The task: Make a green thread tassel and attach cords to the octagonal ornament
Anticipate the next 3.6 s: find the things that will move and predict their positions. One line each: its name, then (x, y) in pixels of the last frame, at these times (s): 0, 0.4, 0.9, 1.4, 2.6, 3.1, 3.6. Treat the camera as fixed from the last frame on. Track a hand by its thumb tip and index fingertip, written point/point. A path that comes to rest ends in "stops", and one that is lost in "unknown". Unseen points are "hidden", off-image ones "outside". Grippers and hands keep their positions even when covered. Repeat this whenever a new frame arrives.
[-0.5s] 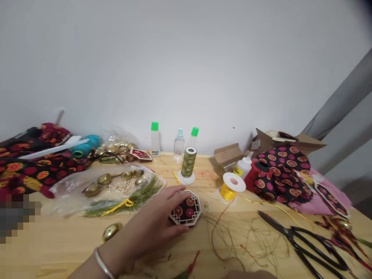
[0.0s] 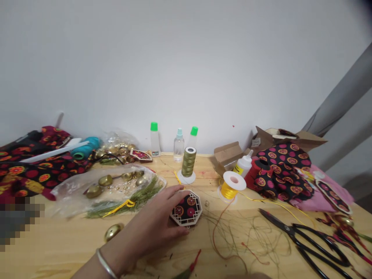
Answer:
left hand: (184, 229)/(192, 192) (185, 231)/(193, 193) (186, 224)/(189, 214) (183, 222)/(190, 208) (185, 222)/(190, 212) unknown

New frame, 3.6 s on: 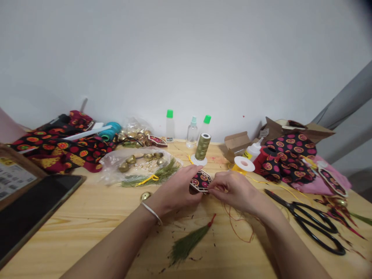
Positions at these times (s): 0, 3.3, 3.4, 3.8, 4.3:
thin red cord: (237, 234) (241, 225) stops

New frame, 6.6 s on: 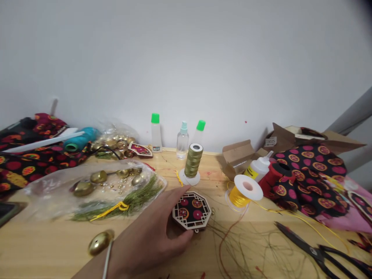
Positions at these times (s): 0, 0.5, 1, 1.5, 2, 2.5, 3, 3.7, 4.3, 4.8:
octagonal lattice ornament with patterned fabric: (191, 211) (191, 212) (187, 215) stops
thin red cord: outside outside (219, 278) outside stops

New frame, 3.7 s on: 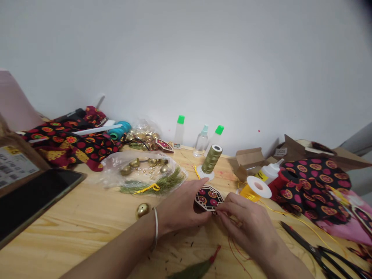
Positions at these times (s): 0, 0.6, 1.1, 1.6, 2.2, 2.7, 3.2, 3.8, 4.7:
left hand: (210, 212)/(213, 180) (209, 211)/(213, 180) (209, 210)/(213, 180) (215, 215)/(220, 199) (216, 208)/(220, 211) (211, 204)/(216, 211) (211, 215)/(216, 189) (209, 213)/(218, 189) (209, 212)/(215, 185)
right hand: (222, 210)/(217, 214) (224, 211)/(215, 213) (225, 209)/(217, 210) (220, 205)/(215, 207) (218, 206)/(214, 209) (224, 198)/(221, 204) (226, 197)/(223, 204) (221, 210)/(217, 216) (219, 213)/(214, 215)

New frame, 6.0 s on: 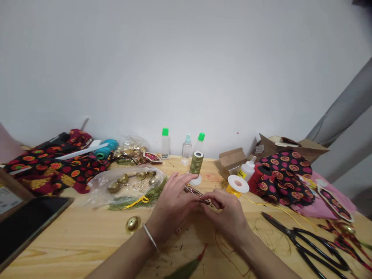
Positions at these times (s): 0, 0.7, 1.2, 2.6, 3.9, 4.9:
octagonal lattice ornament with patterned fabric: (196, 195) (199, 196) (199, 211) stops
thin red cord: (220, 245) (226, 251) (198, 189) (214, 192) (217, 193) (211, 201)
left hand: (196, 199)/(200, 199) (191, 194)/(194, 199) (190, 185)/(187, 190) (218, 197)/(213, 201) (201, 193)/(203, 202) (209, 198)/(202, 214)
right hand: (206, 202)/(201, 200) (206, 205)/(200, 202) (207, 195)/(204, 192) (216, 182)/(210, 187) (236, 174)/(230, 171) (213, 203)/(210, 202)

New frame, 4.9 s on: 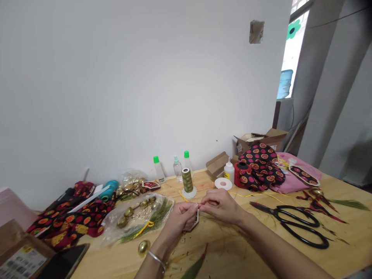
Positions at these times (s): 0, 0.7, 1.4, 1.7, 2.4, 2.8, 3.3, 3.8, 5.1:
thin red cord: (199, 206) (202, 204) (206, 202) (209, 201) (209, 216) (214, 216) (209, 218) (217, 210) (223, 201)
large black scissors: (287, 219) (287, 219) (287, 219) (287, 219) (287, 219) (287, 219) (287, 219) hidden (323, 235)
left hand: (197, 204)/(195, 219) (198, 203)/(205, 214) (196, 205)/(203, 216) (198, 206)/(202, 216) (200, 208)/(205, 218) (202, 211)/(206, 221) (197, 205)/(206, 221) (214, 198)/(220, 202) (218, 197)/(213, 207)
right hand: (200, 206)/(201, 207) (205, 197)/(207, 206) (211, 196)/(215, 203) (220, 190)/(225, 196) (220, 219)/(213, 201) (222, 211)/(220, 208) (216, 216)/(218, 225) (212, 197)/(214, 201) (325, 246)/(303, 238)

